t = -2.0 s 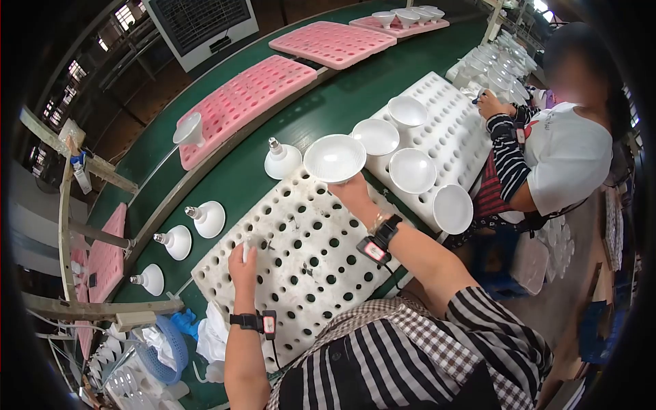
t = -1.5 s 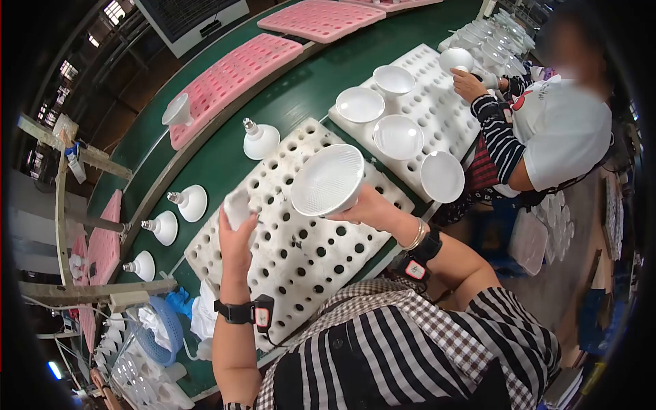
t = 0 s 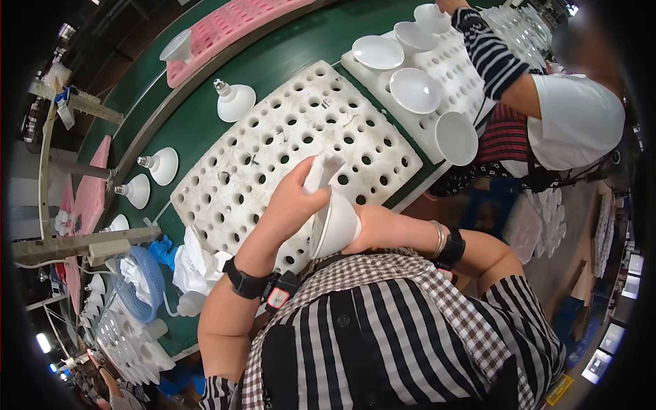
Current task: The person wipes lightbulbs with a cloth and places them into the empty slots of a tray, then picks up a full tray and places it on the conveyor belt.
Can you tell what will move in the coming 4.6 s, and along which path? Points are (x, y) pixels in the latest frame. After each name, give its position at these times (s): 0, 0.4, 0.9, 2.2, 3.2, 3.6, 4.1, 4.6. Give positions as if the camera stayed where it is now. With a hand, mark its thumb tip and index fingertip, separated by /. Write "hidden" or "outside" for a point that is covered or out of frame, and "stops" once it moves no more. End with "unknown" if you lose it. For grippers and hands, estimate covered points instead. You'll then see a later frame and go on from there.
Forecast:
white cone-shaped lightbulb: (336, 224) (341, 200) (360, 216) (366, 211) (362, 218) (366, 174) (349, 169) (355, 145)
small white wiping cloth: (322, 172) (312, 159) (334, 206) (339, 180) (337, 177) (352, 161) (315, 161) (338, 135)
left hand: (331, 195)/(327, 163) (326, 182)/(320, 149) (338, 232)/(351, 180) (352, 206)/(353, 162) (348, 189)/(346, 170) (362, 193)/(369, 167) (316, 131)/(334, 142) (340, 144)/(346, 118)
right hand: (347, 250)/(340, 221) (357, 201)/(348, 170) (370, 242)/(346, 196) (382, 233)/(361, 179) (373, 241)/(357, 184) (374, 201)/(368, 152) (369, 193)/(354, 152) (350, 180)/(349, 173)

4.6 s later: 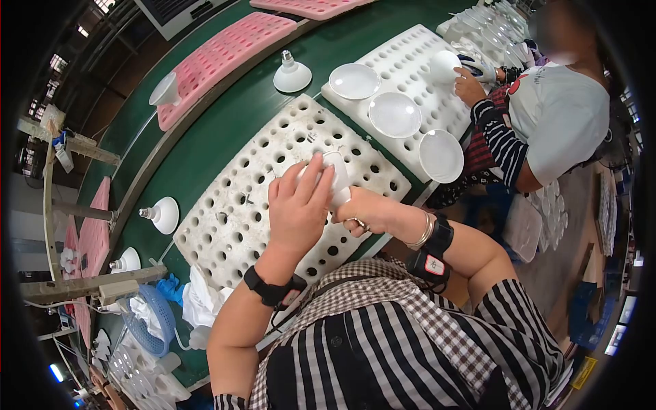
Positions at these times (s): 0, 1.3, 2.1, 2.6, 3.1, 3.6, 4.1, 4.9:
white cone-shaped lightbulb: (336, 182) (322, 180) (336, 175) (345, 175) (343, 164) (335, 160) (350, 164) (327, 174)
small white wiping cloth: (316, 179) (291, 180) (296, 185) (302, 148) (293, 162) (303, 170) (320, 153) (284, 179)
left hand: (319, 188)/(321, 162) (295, 185)/(286, 167) (287, 161)/(289, 154) (309, 155)/(306, 134) (306, 144)/(307, 150) (299, 142)/(307, 152) (331, 160)/(327, 138) (291, 153)/(291, 161)
right hand: (334, 218)/(333, 211) (338, 194)/(347, 178) (360, 164)/(334, 152) (368, 139)/(338, 157) (375, 134)/(337, 146) (350, 164)/(360, 122) (367, 129)/(335, 144) (349, 153)/(334, 152)

